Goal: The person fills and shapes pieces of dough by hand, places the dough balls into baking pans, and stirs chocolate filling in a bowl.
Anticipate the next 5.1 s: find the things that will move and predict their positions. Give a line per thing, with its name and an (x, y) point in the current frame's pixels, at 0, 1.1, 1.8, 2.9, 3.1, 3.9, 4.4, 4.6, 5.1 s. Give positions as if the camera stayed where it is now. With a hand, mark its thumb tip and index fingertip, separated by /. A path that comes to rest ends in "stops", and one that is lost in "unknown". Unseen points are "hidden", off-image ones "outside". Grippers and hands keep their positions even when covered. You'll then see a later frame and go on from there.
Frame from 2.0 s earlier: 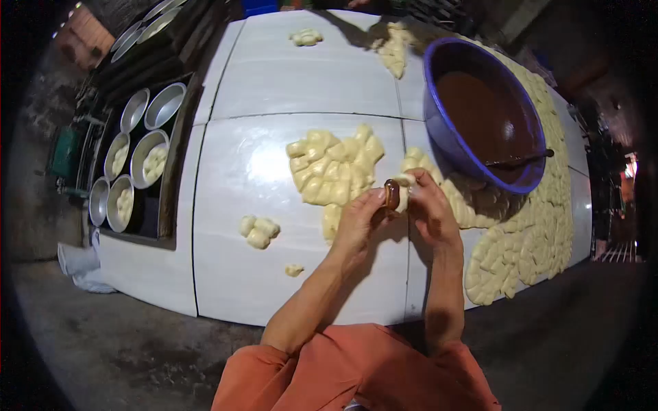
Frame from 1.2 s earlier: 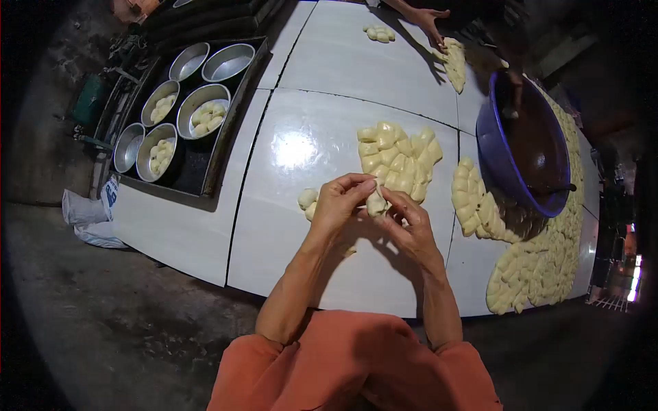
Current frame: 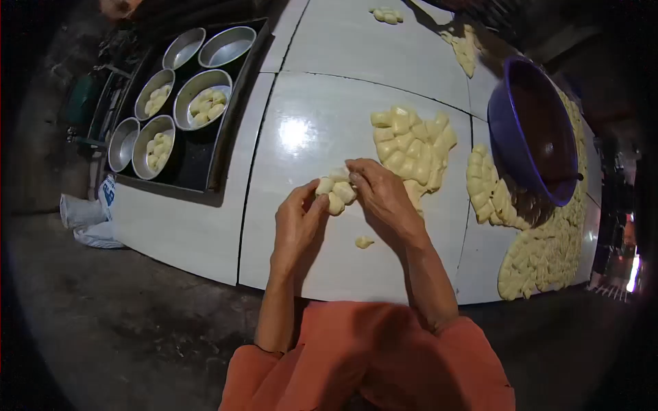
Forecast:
filled dough piece: hidden (443, 222) (457, 221) (486, 225) (484, 229) (553, 164) (551, 168) (509, 180) (412, 175)
left hand: (317, 195)/(307, 182) (432, 218)/(431, 209) (439, 226)/(462, 187) (475, 251)/(482, 200) (480, 230)/(478, 219) (512, 210)/(506, 189) (517, 188)/(512, 186) (501, 177)/(506, 182) (411, 183)/(407, 175)
right hand: (357, 175)/(355, 166) (444, 218)/(442, 212) (451, 216)/(452, 207) (490, 231)/(488, 210) (486, 228)/(483, 220) (559, 161)/(555, 157) (560, 156)/(554, 156) (525, 169)/(520, 162) (419, 192)/(421, 176)

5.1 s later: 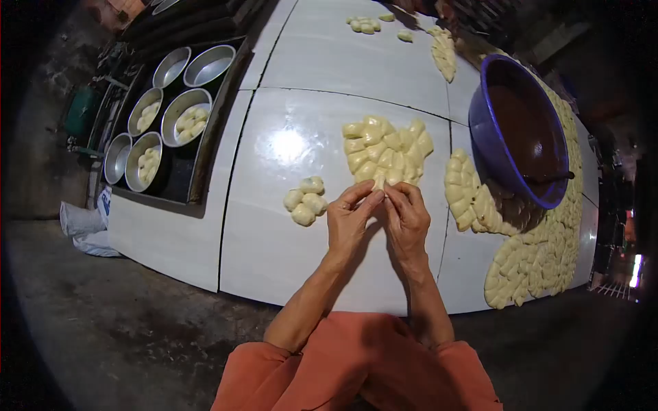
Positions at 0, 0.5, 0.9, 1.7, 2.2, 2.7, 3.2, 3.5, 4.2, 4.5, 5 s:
filled dough piece: (379, 185) (364, 204) (343, 245) (326, 219) stops
filled dough piece: (397, 211) (397, 211) (397, 211) (396, 208) (427, 215) (429, 229) (452, 227) (466, 231) (537, 168) (503, 165) (505, 187)
left hand: (376, 193)/(374, 184) (359, 208)/(360, 197) (343, 247)/(348, 239) (331, 224)/(328, 209) (402, 213)/(420, 196) (412, 214)/(418, 206) (456, 247)/(457, 213) (465, 240)/(457, 199) (497, 216)/(483, 181) (476, 207)/(471, 193) (491, 187)/(493, 186)
right hand: (384, 202)/(385, 185) (364, 224)/(366, 204) (345, 233)/(352, 232) (389, 210)/(408, 200) (420, 210)/(430, 210) (432, 220)/(431, 219) (458, 230)/(457, 216) (472, 230)/(480, 221) (547, 165)/(547, 160) (506, 168)/(504, 165) (525, 160)/(519, 161)

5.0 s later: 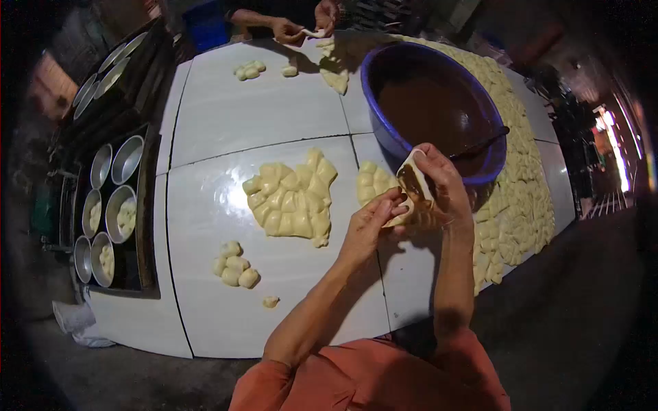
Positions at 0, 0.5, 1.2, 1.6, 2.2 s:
filled dough piece: (412, 188) (295, 230) (262, 263) (248, 273) (246, 281)
left hand: (387, 198)/(398, 192) (276, 231)/(283, 222) (251, 252)/(260, 246) (243, 271)/(250, 260) (219, 280)/(230, 266)
right hand: (418, 153)/(414, 156) (295, 249)/(294, 219) (263, 261)/(260, 254) (247, 278)/(250, 262) (250, 287)/(253, 276)

